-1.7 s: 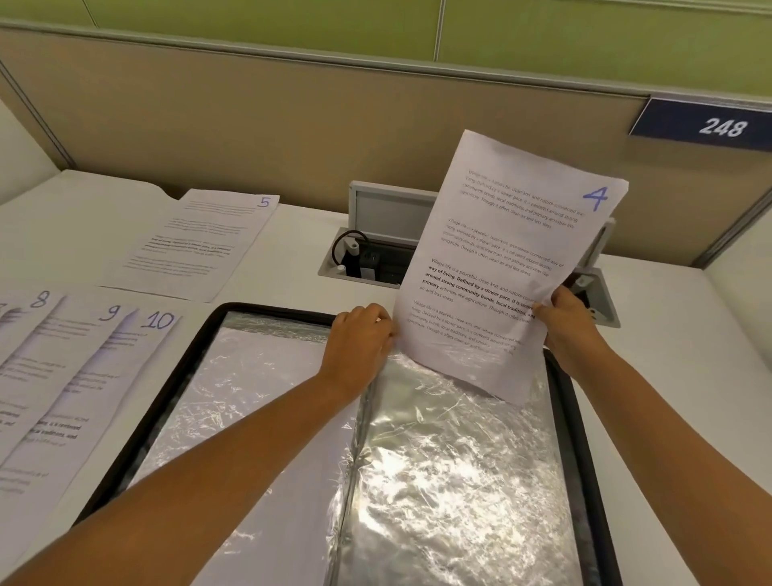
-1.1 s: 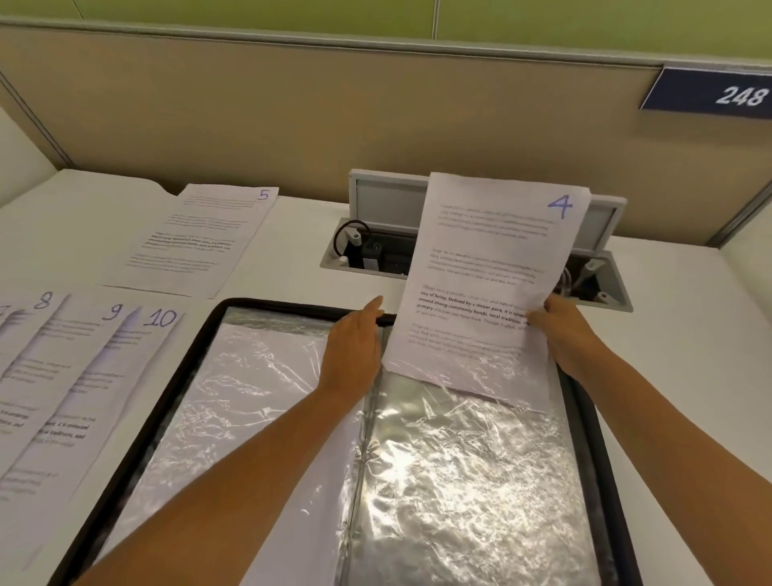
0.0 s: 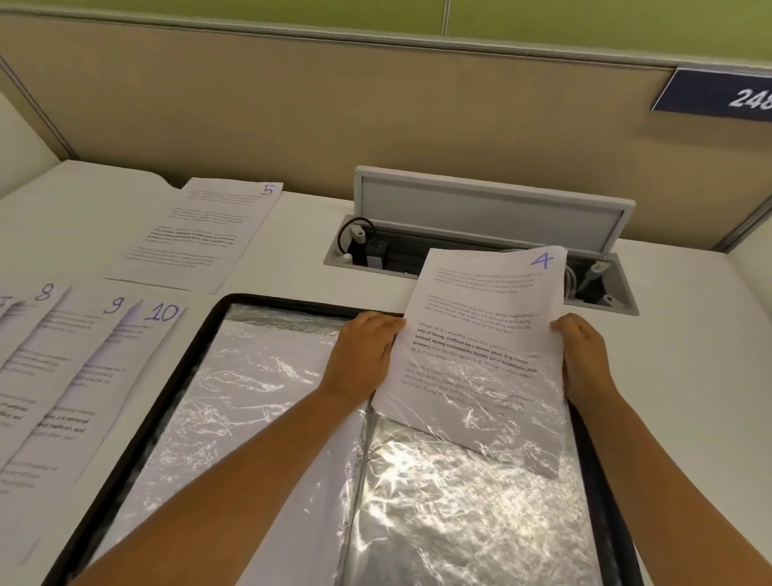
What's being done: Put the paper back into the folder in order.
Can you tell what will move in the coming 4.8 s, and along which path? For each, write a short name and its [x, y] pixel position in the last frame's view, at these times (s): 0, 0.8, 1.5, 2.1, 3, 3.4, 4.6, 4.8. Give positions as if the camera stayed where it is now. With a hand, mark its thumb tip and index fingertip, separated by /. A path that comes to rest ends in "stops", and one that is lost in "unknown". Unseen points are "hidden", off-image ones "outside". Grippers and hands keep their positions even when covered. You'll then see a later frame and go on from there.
printed sheet numbered 4: [479, 354] [481, 352] [475, 358] [460, 387] [459, 457] [453, 471] [477, 493] [477, 493]
left hand: [392, 333]/[401, 321] [392, 329]/[398, 303] [406, 336]/[406, 332] [405, 333]/[389, 317] [400, 329]/[387, 317] [402, 330]/[389, 321] [401, 343]/[400, 330] [411, 412]/[416, 385]
right hand: [553, 324]/[554, 333] [544, 322]/[539, 308] [429, 271]/[445, 249] [457, 286]/[434, 253] [433, 323]/[416, 294] [432, 324]/[422, 302] [378, 371]/[387, 346] [413, 409]/[432, 361]

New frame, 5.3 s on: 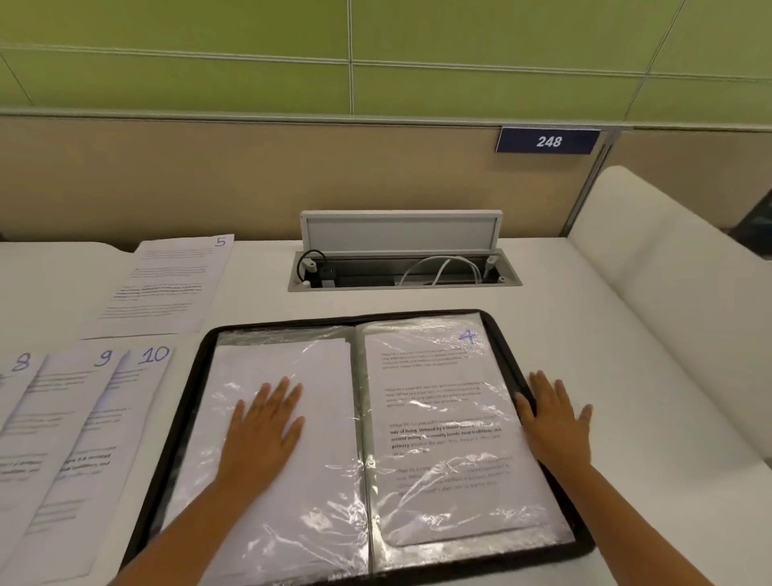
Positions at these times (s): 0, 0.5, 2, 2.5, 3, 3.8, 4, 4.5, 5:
printed sheet numbered 4: [446, 429] [446, 429] [440, 437] [416, 417] [388, 394] [272, 443] [284, 444] [277, 445] [277, 445]
clear plastic folder sleeve: [450, 429] [450, 429] [450, 434] [427, 417] [400, 398] [285, 446] stops
left hand: [299, 416]/[292, 384] [242, 424]/[234, 401] [238, 428]/[228, 399] unknown
right hand: [522, 395]/[535, 373] [537, 414]/[581, 399] [500, 480]/[514, 469] unknown

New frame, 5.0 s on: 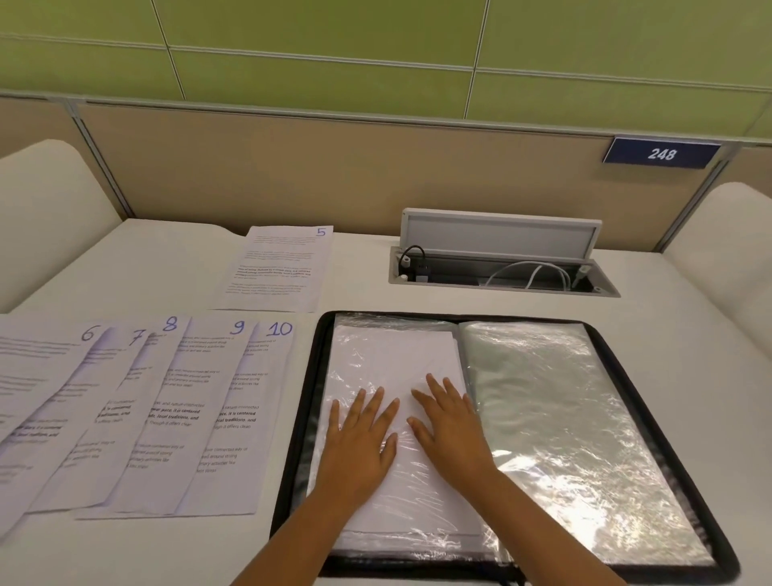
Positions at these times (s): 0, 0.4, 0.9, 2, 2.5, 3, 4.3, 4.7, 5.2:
printed sheet numbered 5: [276, 267] [276, 267] [276, 267] [276, 267] [277, 265] [373, 271] [484, 407] [487, 408] [545, 409]
left hand: [393, 427]/[391, 409] [387, 421]/[378, 397] [387, 423]/[381, 407] [312, 324]/[315, 307] [311, 317]/[312, 298] [392, 318]/[405, 284] [437, 427]/[436, 394] [417, 413]/[416, 389] [479, 420]/[483, 402]
right hand: [413, 415]/[414, 380] [403, 407]/[406, 400] [401, 408]/[405, 397] [395, 418]/[404, 393] [394, 418]/[403, 391] [413, 401]/[418, 370] [541, 423]/[524, 421] [547, 429]/[531, 424] [586, 386]/[583, 394]

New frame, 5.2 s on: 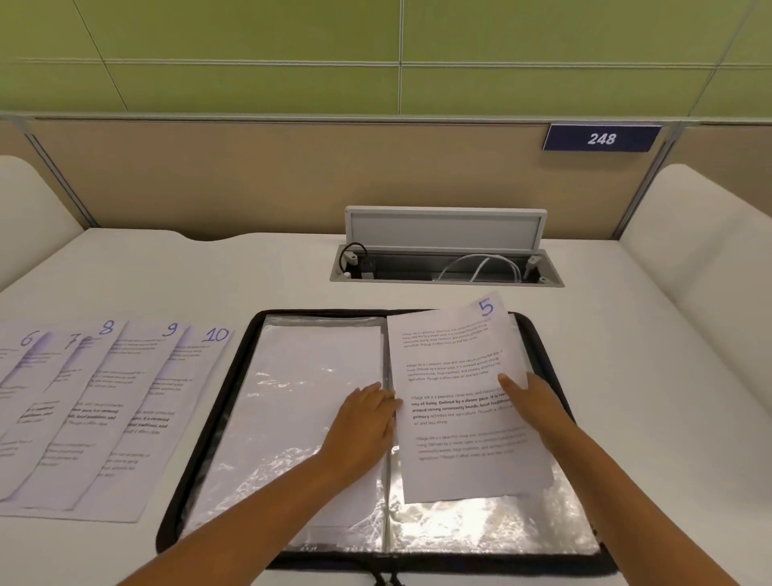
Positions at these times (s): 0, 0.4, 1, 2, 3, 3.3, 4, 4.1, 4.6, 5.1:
printed sheet numbered 5: [462, 401] [508, 362] [511, 237] [456, 202] [445, 212] [445, 213] [466, 258] [468, 262] [473, 257] [466, 261]
clear plastic folder sleeve: [482, 435] [482, 435] [482, 435] [468, 405] [468, 400] [469, 401] [472, 404] [472, 404] [472, 405] [471, 410]
left hand: [390, 413]/[400, 395] [408, 367]/[414, 341] [411, 314]/[412, 324] [403, 321]/[404, 318] [401, 316]/[404, 321] [397, 319]/[403, 321] [400, 320]/[401, 320] [401, 320]/[402, 319] [381, 314]/[384, 302] [402, 319]/[402, 317]
right hand: [500, 376]/[505, 385] [557, 368]/[539, 360] [505, 298]/[508, 284] [444, 254]/[448, 241] [441, 265]/[445, 251] [440, 265]/[444, 253] [484, 284]/[476, 273] [485, 282]/[479, 272] [487, 287]/[480, 275] [479, 274]/[479, 265]

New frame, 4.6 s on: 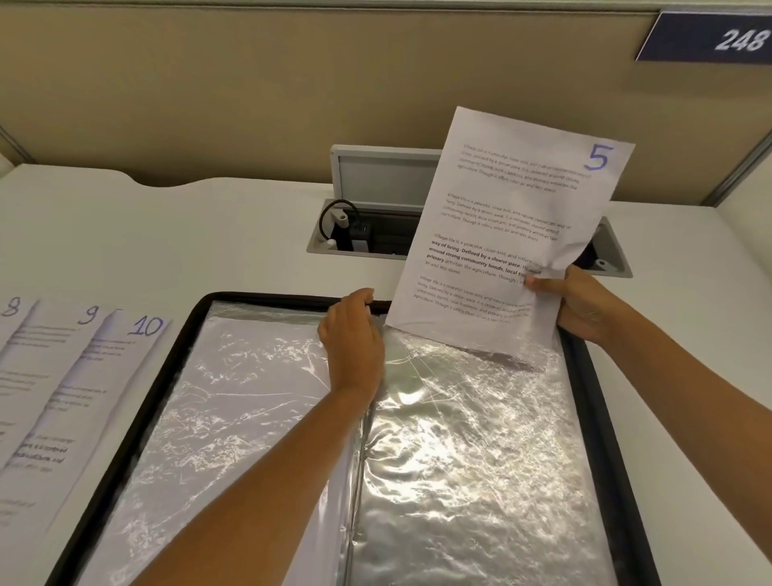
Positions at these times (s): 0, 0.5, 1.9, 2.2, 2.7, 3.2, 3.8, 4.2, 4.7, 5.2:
printed sheet numbered 5: [504, 236] [493, 241] [470, 347] [469, 344] [463, 366] [469, 414] [472, 450] [474, 478] [475, 473] [473, 492]
left hand: [364, 311]/[370, 292] [394, 319]/[394, 315] [406, 315]/[404, 319] [404, 311]/[400, 309] [396, 310]/[394, 306] [389, 327]/[382, 304] [321, 377]/[318, 363] [317, 376]/[316, 363] [321, 381]/[317, 361] [321, 381]/[317, 360]
right hand: [520, 282]/[510, 257] [511, 261]/[511, 242] [423, 265]/[434, 236] [401, 260]/[415, 232] [401, 277]/[416, 246] [402, 300]/[419, 268] [400, 327]/[420, 289] [403, 336]/[418, 300] [451, 310]/[446, 287] [342, 379]/[367, 329]

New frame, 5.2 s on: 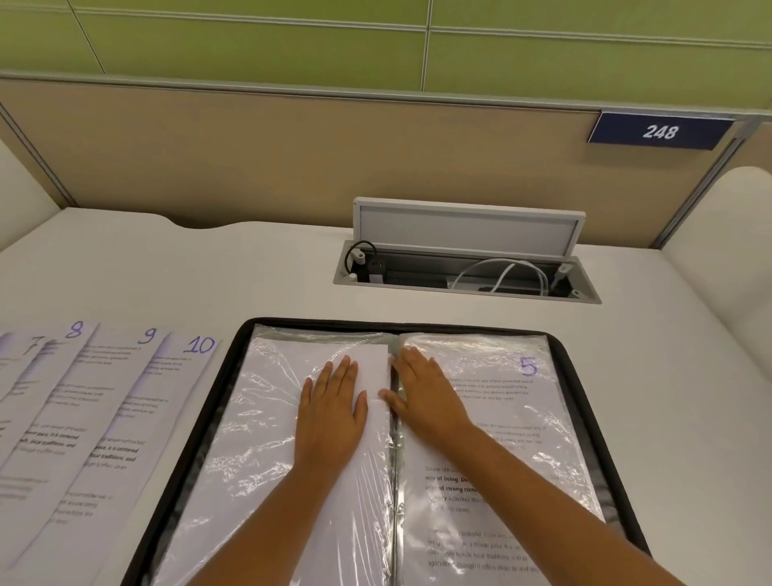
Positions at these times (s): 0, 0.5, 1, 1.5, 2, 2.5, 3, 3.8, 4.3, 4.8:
printed sheet numbered 5: [489, 471] [489, 471] [489, 471] [489, 471] [489, 471] [489, 471] [495, 477] [488, 484] [415, 462] [341, 440]
clear plastic folder sleeve: [492, 462] [492, 462] [492, 462] [492, 462] [492, 462] [492, 462] [503, 464] [498, 468] [431, 449] [362, 429]
left hand: [359, 386]/[350, 373] [359, 391]/[351, 371] [362, 394]/[353, 357] [306, 437]/[302, 408] [281, 444]/[279, 412] stops
right hand: [378, 383]/[393, 344] [518, 379]/[541, 353] [415, 447]/[443, 393] [515, 477]/[537, 423] [580, 514]/[608, 486] [587, 511]/[593, 544] [596, 524]/[593, 504] [569, 508]/[568, 521] unknown

